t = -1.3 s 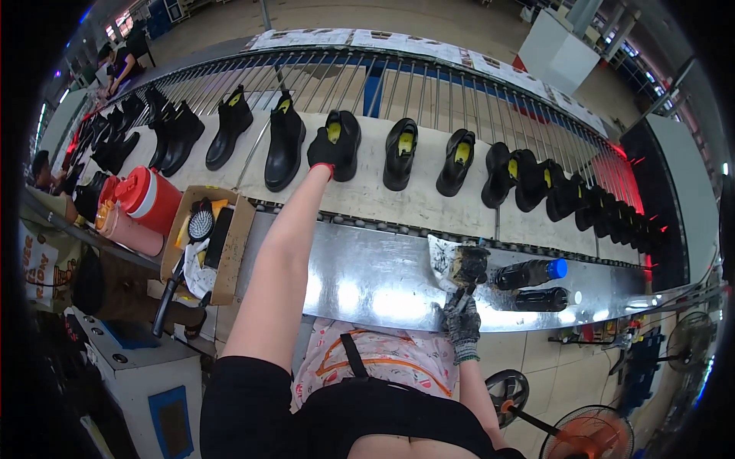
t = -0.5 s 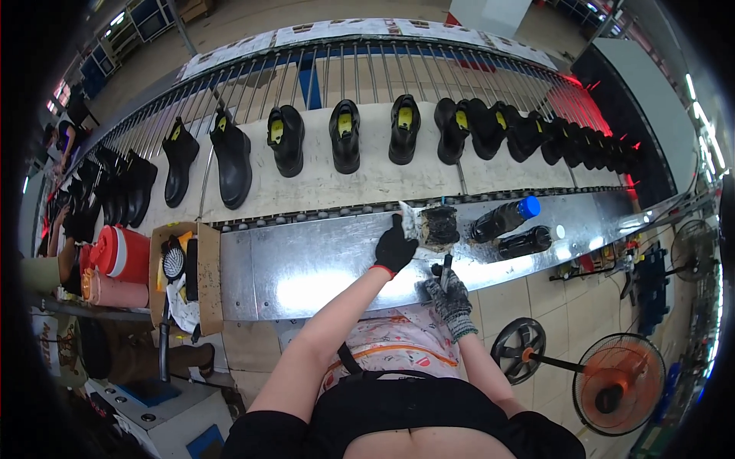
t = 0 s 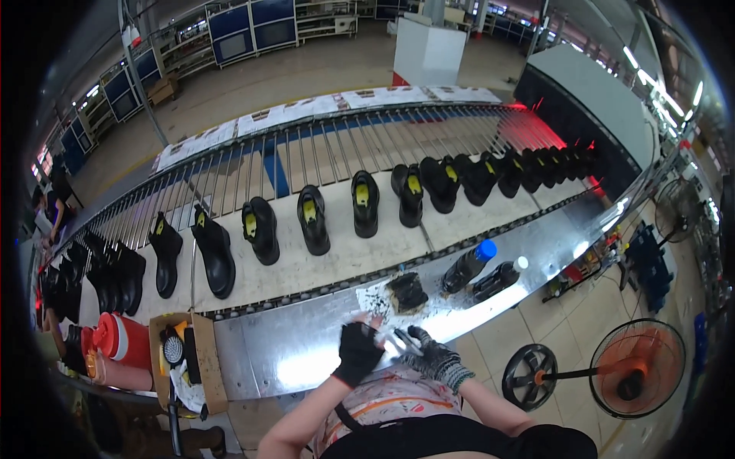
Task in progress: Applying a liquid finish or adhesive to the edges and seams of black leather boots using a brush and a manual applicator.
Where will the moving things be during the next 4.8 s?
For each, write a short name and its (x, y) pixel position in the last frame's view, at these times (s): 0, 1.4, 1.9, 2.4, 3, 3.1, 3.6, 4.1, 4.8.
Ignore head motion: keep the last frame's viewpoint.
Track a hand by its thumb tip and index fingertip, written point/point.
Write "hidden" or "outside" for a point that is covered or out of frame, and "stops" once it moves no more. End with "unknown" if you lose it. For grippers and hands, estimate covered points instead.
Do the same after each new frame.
syringe applicator with black tip: (404, 341) (378, 385) (365, 282) (369, 281) (366, 287) (363, 286) (373, 289) (358, 284) (343, 320)
left hand: (380, 340)/(374, 321) (362, 405)/(358, 376) (344, 303)/(332, 295) (352, 308)/(340, 297) (350, 307)/(354, 315) (340, 297)/(352, 315) (353, 308)/(358, 299) (345, 292)/(342, 277) (345, 331)/(341, 315)
right hand: (402, 358)/(412, 330) (433, 367)/(412, 348) (410, 281)/(397, 244) (404, 273)/(394, 256) (397, 276)/(384, 261) (402, 278)/(381, 256) (407, 278)/(395, 265) (394, 320)/(390, 322) (389, 311)/(382, 295)

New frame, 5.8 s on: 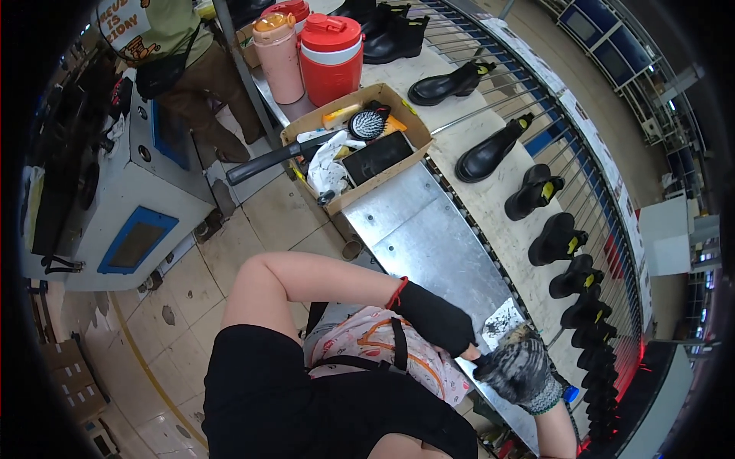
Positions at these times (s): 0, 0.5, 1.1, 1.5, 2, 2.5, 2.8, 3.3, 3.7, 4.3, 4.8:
syringe applicator with black tip: (473, 353) (484, 243) (328, 114) (321, 115) (316, 166) (375, 160) (477, 277) (482, 289) (480, 305) (501, 295) (522, 332)
left hand: (476, 358)/(452, 348) (476, 249)/(480, 262) (340, 119)/(336, 106) (302, 104)/(291, 100) (316, 173)/(328, 156) (393, 180)/(396, 173) (476, 288)/(482, 273) (479, 298)/(479, 287) (480, 308)/(469, 307) (499, 302)/(492, 301) (509, 343)/(513, 326)
right hand: (484, 377)/(488, 369) (526, 273)/(526, 260) (494, 300)/(483, 294) (470, 298)/(463, 293) (479, 302)/(467, 312) (495, 297)/(483, 302) (492, 291)/(493, 281) (495, 305)/(498, 290) (495, 314)/(500, 308) (510, 316)/(522, 296) (529, 341)/(530, 331)

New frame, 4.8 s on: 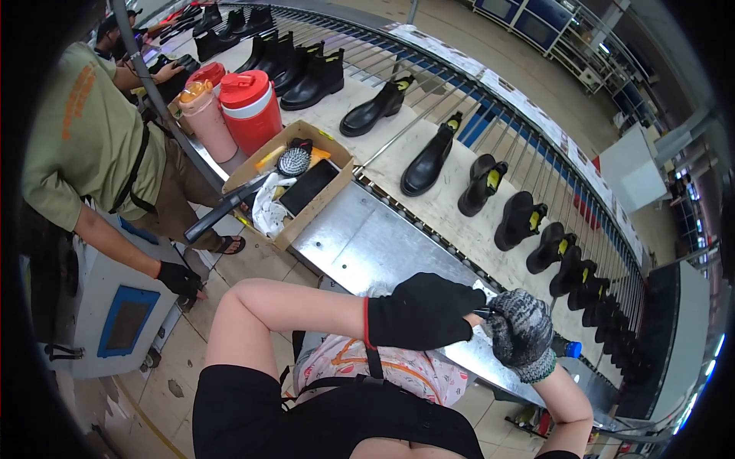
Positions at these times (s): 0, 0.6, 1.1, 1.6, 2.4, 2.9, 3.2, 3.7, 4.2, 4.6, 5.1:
syringe applicator with black tip: (480, 311) (447, 311) (428, 308) (431, 279) (433, 294) (422, 294) (420, 293) (421, 295) (413, 306) stops
left hand: (470, 326)/(468, 309) (446, 320)/(445, 307) (424, 319)/(430, 311) (419, 287)/(429, 278) (434, 288)/(440, 269) (430, 279)/(427, 263) (429, 280)/(430, 260) (428, 281)/(427, 262) (429, 296)/(436, 289) (428, 292)/(434, 286) (428, 289)/(430, 284)
right hand: (492, 317)/(489, 308) (465, 322)/(467, 307) (444, 325)/(438, 313) (462, 296)/(450, 294) (446, 301)/(445, 297) (444, 301)/(444, 295) (444, 298)/(446, 295) (451, 305)/(455, 297) (445, 328)/(449, 321) (435, 297)/(442, 287) (435, 294)/(438, 291)

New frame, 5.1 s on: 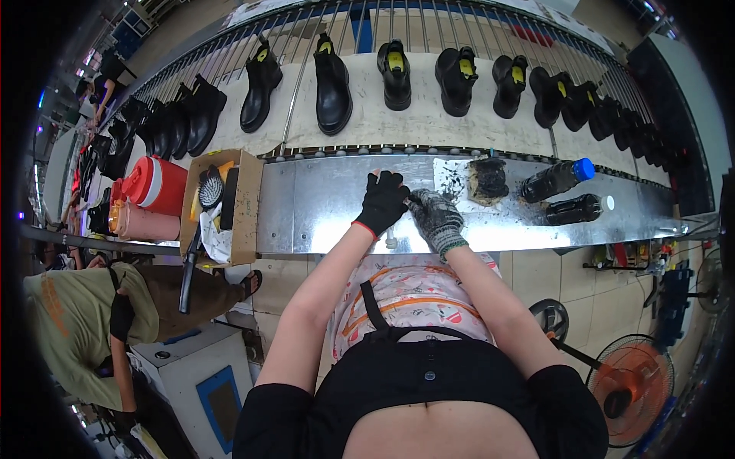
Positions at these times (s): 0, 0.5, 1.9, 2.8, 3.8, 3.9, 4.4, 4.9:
left hand: (404, 203)/(402, 197) (402, 208)/(401, 201) (408, 209)/(404, 205) (356, 201)/(362, 195) (353, 213)/(352, 224) (376, 204)/(372, 210) (520, 259)/(515, 263) (634, 246)/(646, 229)
right hand: (411, 204)/(414, 198) (411, 208)/(412, 201) (415, 212)/(415, 204) (421, 211)/(419, 201) (462, 344)/(466, 343) (459, 349)/(465, 348) (460, 386)/(461, 386) (521, 344)/(518, 345)

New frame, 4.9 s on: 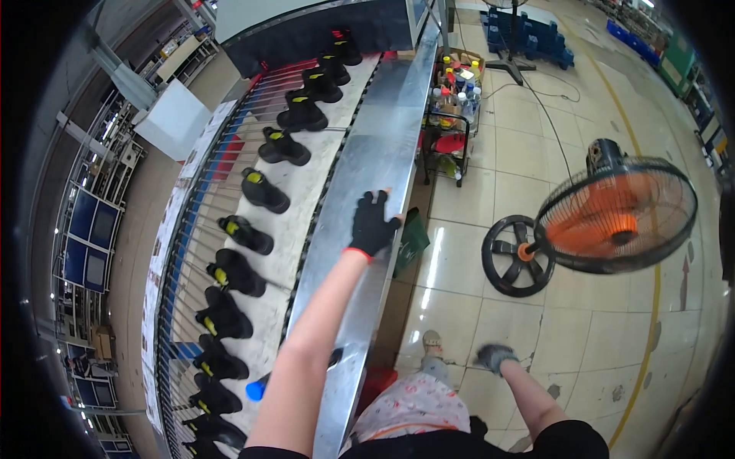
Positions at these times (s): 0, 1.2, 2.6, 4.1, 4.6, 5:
yellow-handled scissors: hidden hidden (389, 173) outside outside outside
left hand: (406, 221)/(390, 190) (397, 231)/(383, 200) (379, 202)/(387, 190) outside outside outside
right hand: (477, 363)/(484, 356) (461, 83)/(468, 81) (431, 193)/(429, 180) (312, 455)/(295, 453) outside outside

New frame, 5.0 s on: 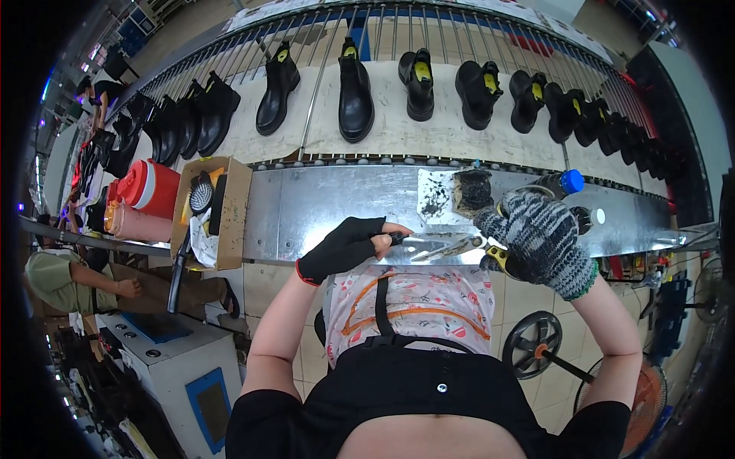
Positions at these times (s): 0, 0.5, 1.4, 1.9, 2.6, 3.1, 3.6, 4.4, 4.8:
syringe applicator with black tip: (393, 239) (395, 238) (380, 226) (368, 218) (319, 193) (310, 200) (309, 194) (331, 215) (341, 224)
yellow-handled scissors: (474, 242) (480, 239) (475, 241) (464, 224) (459, 221) (451, 208) (456, 225) (325, 199) hidden
left hand: (388, 241)/(407, 232) (395, 246)/(406, 232) (390, 238)/(389, 225) (381, 227)/(383, 215) (371, 209)/(373, 200) (366, 217)/(370, 202) (358, 198)/(358, 188) (349, 223)/(329, 183) (189, 207)/(184, 203)
right hand: (492, 250)/(489, 219) (504, 245)/(495, 219) (495, 255)/(485, 227) (480, 247)/(481, 206) (478, 240)/(470, 211) (465, 230)/(459, 182) (462, 234)/(450, 243) (336, 227)/(332, 194) (337, 238)/(328, 213)

